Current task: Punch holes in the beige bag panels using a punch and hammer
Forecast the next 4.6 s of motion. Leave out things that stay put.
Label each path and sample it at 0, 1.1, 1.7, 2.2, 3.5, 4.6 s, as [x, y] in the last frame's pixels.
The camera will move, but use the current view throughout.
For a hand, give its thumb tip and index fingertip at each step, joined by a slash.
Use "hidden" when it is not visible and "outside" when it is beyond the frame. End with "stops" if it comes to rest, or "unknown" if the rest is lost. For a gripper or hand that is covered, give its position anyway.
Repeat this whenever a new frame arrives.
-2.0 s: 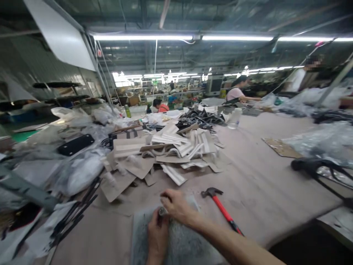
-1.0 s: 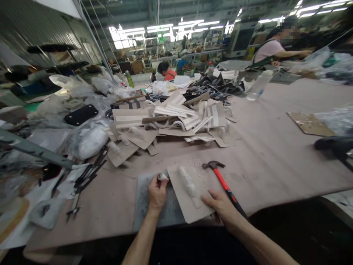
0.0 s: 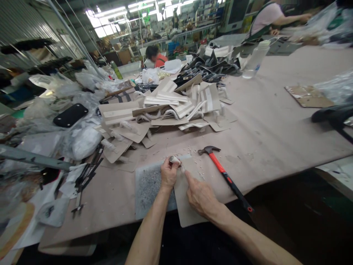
metal hole punch: [175, 160] [177, 160] [179, 160] [180, 163] [180, 162] [182, 152]
red and black claw hammer: [223, 172] [223, 172] [223, 172] [222, 170] [212, 156] [223, 172]
left hand: [179, 161]/[177, 159] [181, 162]/[178, 158] [181, 163]/[181, 159] [183, 166]/[184, 161] [182, 167]/[184, 163] [187, 153]/[185, 152]
right hand: [190, 189]/[185, 174] [185, 185]/[184, 176] [183, 186]/[183, 178] [226, 178]/[227, 176] [216, 169]/[222, 173] [188, 187]/[184, 187]

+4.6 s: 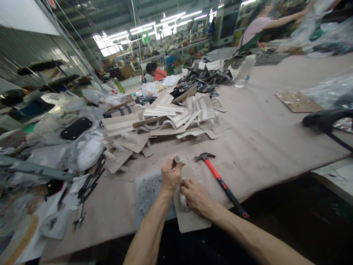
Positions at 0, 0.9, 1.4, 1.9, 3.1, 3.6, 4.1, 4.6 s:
metal hole punch: [178, 160] [173, 165] [177, 166] [177, 168] [180, 169] stops
red and black claw hammer: [218, 179] [218, 179] [218, 179] [218, 179] [217, 177] [220, 178] [217, 164] [227, 150]
left hand: [182, 161]/[180, 160] [178, 168]/[176, 165] [181, 167]/[179, 164] [182, 169]/[180, 166] [184, 173]/[185, 169] stops
right hand: [186, 194]/[182, 195] [183, 183]/[185, 175] [184, 192]/[184, 184] [185, 193]/[184, 191] [207, 179]/[209, 170] [217, 181]/[221, 184] [217, 174]/[225, 178] [222, 168]/[228, 172]

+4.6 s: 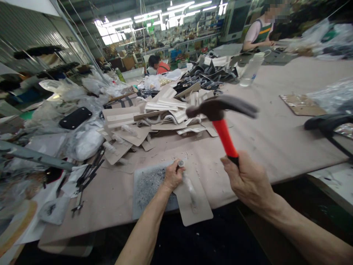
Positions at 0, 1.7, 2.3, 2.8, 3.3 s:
metal hole punch: [180, 164] [161, 168] [154, 172] [156, 171] [158, 170]
red and black claw hammer: [229, 147] [217, 175] stops
beige bag panel with handle: [192, 193] [198, 184] [188, 155] [183, 188] [182, 192]
left hand: [183, 169]/[184, 166] [166, 169]/[164, 166] [158, 171]/[157, 170] [160, 171]/[160, 170] [162, 171]/[161, 170]
right hand: [223, 164]/[229, 169] [196, 175]/[194, 167] [194, 163]/[187, 167] [184, 179]/[177, 184] [181, 184]/[184, 169]

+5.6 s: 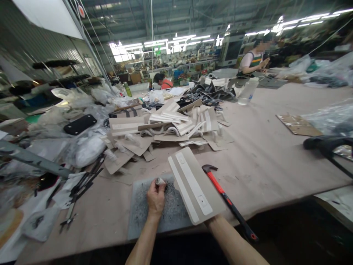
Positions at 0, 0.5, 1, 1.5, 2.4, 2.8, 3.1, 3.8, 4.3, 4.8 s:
metal hole punch: [160, 182] [160, 182] [160, 182] [160, 182] [159, 181] [158, 182] [159, 182] [160, 181] [176, 174] [176, 174]
beige bag panel with handle: [193, 143] [193, 143] [193, 143] [194, 143] [188, 183] [192, 197] [186, 211] [187, 206] stops

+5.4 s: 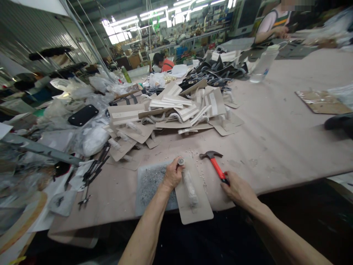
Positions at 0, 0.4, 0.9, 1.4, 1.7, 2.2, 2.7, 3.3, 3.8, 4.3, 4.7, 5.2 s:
metal hole punch: [180, 163] [181, 163] [181, 162] [181, 163] [180, 162] [180, 163] [164, 153] [177, 158] [177, 159] [177, 159] [178, 159] [179, 161]
red and black claw hammer: [221, 174] [220, 161] [225, 149] [221, 158] [214, 167] [224, 174] stops
left hand: [183, 166]/[185, 161] [182, 167]/[184, 161] [183, 166]/[184, 162] [183, 167]/[184, 163] [183, 167]/[184, 162] [183, 165]/[183, 163] [170, 153]/[166, 150] [182, 161]/[180, 159] [180, 159]/[178, 157] [181, 160]/[180, 158] [182, 160]/[180, 159] [183, 163]/[181, 159]
right hand: [223, 182]/[224, 178] [217, 168]/[221, 174] [216, 163]/[218, 167] [216, 165]/[219, 171] [214, 173]/[218, 178] [191, 193]/[186, 192] [194, 177]/[192, 177] [183, 177]/[186, 167] [188, 177]/[186, 167] [185, 182]/[186, 177] [185, 187]/[187, 188] [187, 184]/[188, 187]

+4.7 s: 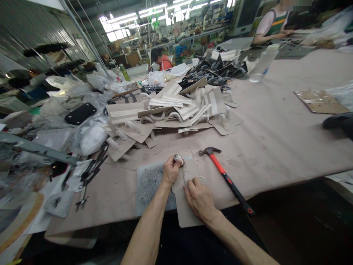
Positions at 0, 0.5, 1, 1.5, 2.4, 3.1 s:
metal hole punch: [178, 158] [180, 161] [180, 161] [183, 165] stops
red and black claw hammer: [224, 174] [224, 174] [224, 174] [224, 174] [239, 141] [222, 172]
left hand: [182, 160]/[181, 159] [184, 162]/[182, 159] [184, 164]/[184, 162] [185, 168]/[187, 164] stops
right hand: [186, 187]/[187, 188] [187, 184]/[188, 187] [186, 185]/[188, 186] [226, 180]/[228, 177] [234, 162]/[240, 167] [219, 177]/[220, 175]

